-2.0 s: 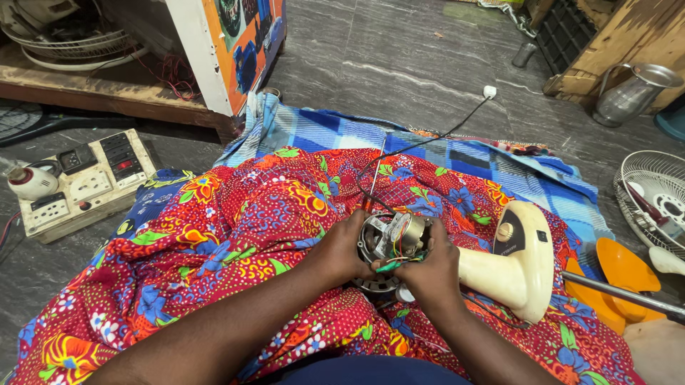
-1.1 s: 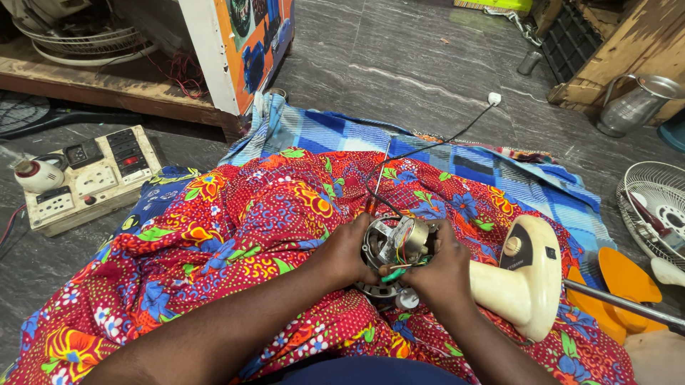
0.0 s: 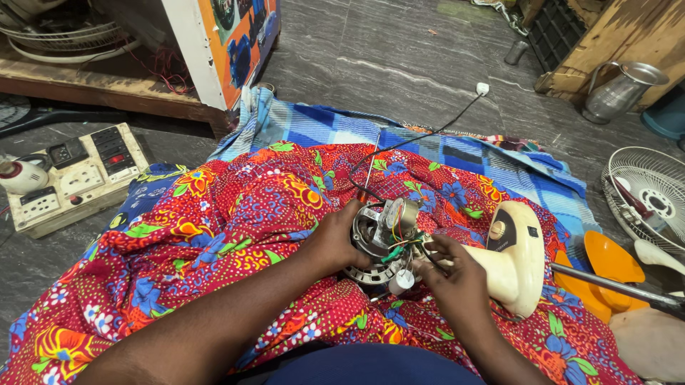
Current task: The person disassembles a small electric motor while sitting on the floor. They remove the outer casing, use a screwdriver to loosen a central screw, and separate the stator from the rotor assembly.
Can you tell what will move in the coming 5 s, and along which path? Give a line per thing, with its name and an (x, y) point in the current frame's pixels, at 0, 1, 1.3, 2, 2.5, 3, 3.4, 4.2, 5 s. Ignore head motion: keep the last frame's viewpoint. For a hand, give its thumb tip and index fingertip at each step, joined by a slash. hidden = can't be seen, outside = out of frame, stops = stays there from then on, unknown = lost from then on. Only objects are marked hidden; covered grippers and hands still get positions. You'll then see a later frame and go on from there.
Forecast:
fan motor with cream plastic stand: (396, 244) (393, 241) (392, 242) (391, 242) (383, 245) (390, 246) (396, 244) (381, 250) (380, 248)
left hand: (367, 265)/(361, 207) (364, 266)/(357, 208) (366, 266)/(360, 213) (367, 269)/(364, 211) (368, 269)/(364, 217) (367, 275)/(366, 217) (374, 274)/(370, 212) (375, 275)/(368, 218) (373, 278)/(372, 227)
right hand: (418, 266)/(432, 239) (421, 244)/(419, 243) (427, 270)/(430, 267) (412, 234)/(428, 193) (386, 244)/(404, 220) (398, 252)/(411, 222) (408, 245)/(416, 213) (388, 275)/(377, 221) (397, 263)/(401, 242)

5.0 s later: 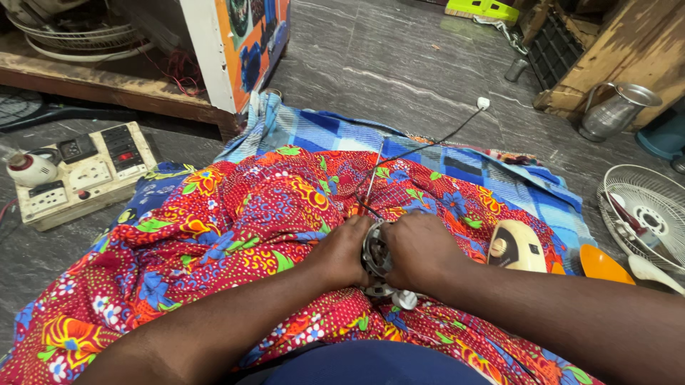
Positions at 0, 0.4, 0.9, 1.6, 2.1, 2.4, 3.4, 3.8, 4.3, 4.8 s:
fan motor with cream plastic stand: (379, 255) (401, 251) (403, 255) (406, 258) (407, 258) (408, 262) (424, 237) (401, 237) stops
left hand: (371, 283)/(372, 234) (378, 279)/(387, 210) (388, 291)/(384, 231) (385, 292)/(382, 236) (387, 290)/(385, 235) (388, 293)/(386, 232) (401, 268)/(387, 223) (388, 265)/(379, 236) (384, 262)/(381, 233) (384, 265)/(377, 240)
right hand: (395, 269)/(400, 249) (425, 272)/(423, 232) (423, 275)/(418, 236) (440, 285)/(422, 238) (435, 277)/(423, 235) (442, 281)/(415, 236) (462, 242)/(419, 185) (421, 219)/(396, 191) (413, 184)/(417, 160) (427, 218)/(430, 191)

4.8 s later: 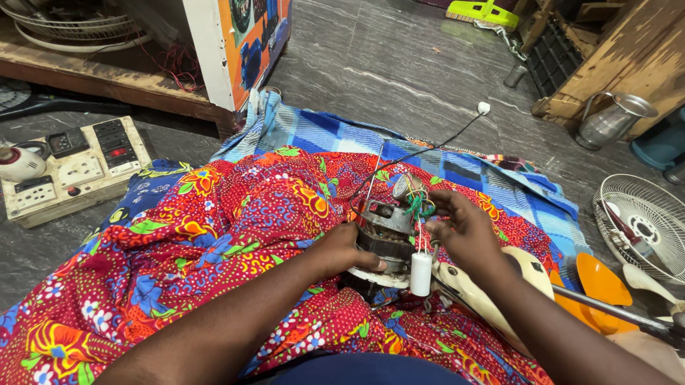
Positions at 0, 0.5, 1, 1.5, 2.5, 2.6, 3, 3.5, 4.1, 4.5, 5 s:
left hand: (380, 268)/(374, 243) (381, 271)/(375, 243) (381, 269)/(371, 240) (380, 272)/(372, 246) (377, 276)/(373, 246) (376, 277)/(372, 243) (377, 279)/(366, 245) stops
right hand: (425, 222)/(428, 195) (415, 243)/(426, 198) (423, 236)/(433, 201) (410, 273)/(436, 233) (421, 209)/(417, 208) (418, 212)/(417, 214) (418, 214)/(420, 210) (437, 201)/(434, 203) (421, 210)/(425, 196) (425, 206)/(425, 202) (439, 201)/(439, 203)

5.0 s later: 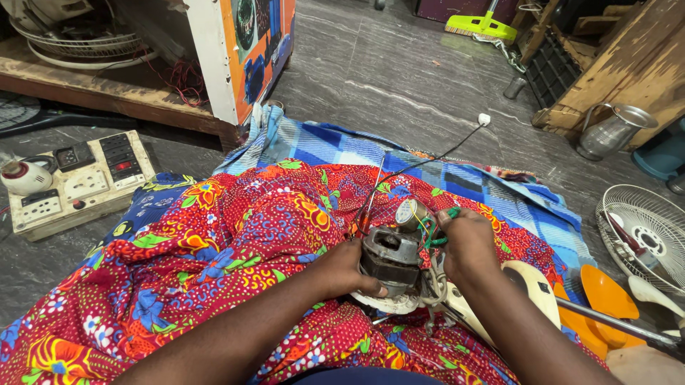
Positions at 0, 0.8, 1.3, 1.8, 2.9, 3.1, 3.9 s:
fan motor with cream plastic stand: (398, 265) (395, 266) (400, 269) (398, 272) (399, 271) (399, 271) (394, 279)
right hand: (441, 212)/(441, 214) (412, 226)/(424, 214) (441, 216)/(442, 207) (432, 239)/(406, 211) (425, 283)/(423, 248) (428, 238)/(435, 207) (423, 293)/(382, 235)

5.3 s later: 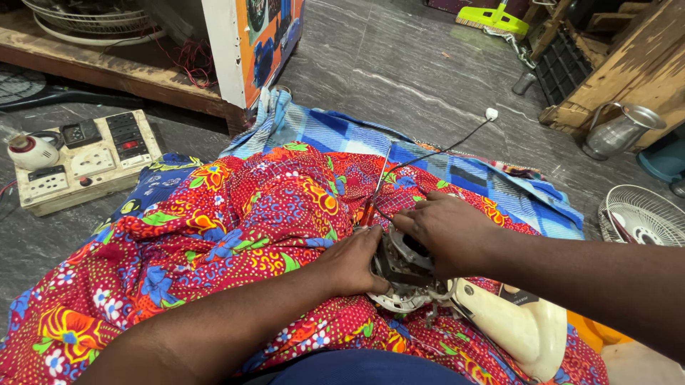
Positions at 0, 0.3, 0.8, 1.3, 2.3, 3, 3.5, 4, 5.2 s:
fan motor with cream plastic stand: (407, 269) (406, 267) (409, 269) (408, 269) (416, 272) (411, 263) (410, 262) (421, 241) (389, 254)
left hand: (386, 288)/(378, 238) (385, 287)/(379, 243) (386, 289)/(379, 242) (388, 291)/(381, 241) (392, 297)/(400, 240) (392, 284)/(386, 236) (392, 280)/(388, 231) (414, 241)/(391, 244) (373, 228)/(359, 255)
right hand: (432, 266)/(401, 230) (430, 276)/(413, 226) (430, 262)/(402, 230) (431, 270)/(407, 227) (438, 208)/(441, 160) (428, 274)/(466, 235) (424, 320)/(463, 261) (458, 291)/(465, 256) (442, 287)/(437, 240)

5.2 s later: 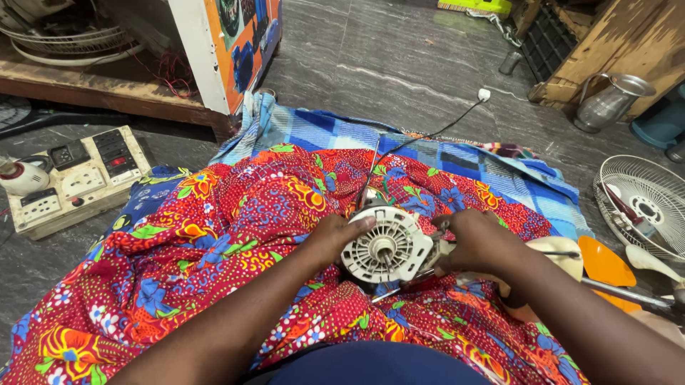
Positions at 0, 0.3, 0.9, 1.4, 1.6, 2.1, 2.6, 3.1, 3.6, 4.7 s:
fan motor with cream plastic stand: (390, 246) (387, 237) (383, 233) (390, 228) (408, 218) (402, 215) stops
screwdriver with dark red handle: (405, 287) (405, 287) (408, 295) (440, 297) (454, 300) (454, 317) (447, 214) (439, 203) (436, 205) (413, 211)
left hand: (370, 222)/(360, 250) (367, 212)/(364, 233) (361, 208)/(349, 227) (360, 206)/(358, 219) (381, 196)/(367, 212) (375, 196)/(362, 212) (373, 205)/(374, 207) (375, 206)/(381, 205) stops
right hand: (444, 275)/(436, 228) (431, 289)/(437, 261) (429, 304)/(416, 274) (444, 321)/(458, 301) (457, 323)/(472, 311) (476, 332)/(477, 315) (462, 215)/(483, 196) (456, 194)/(482, 185) (451, 197)/(474, 186) (430, 231)/(397, 199)

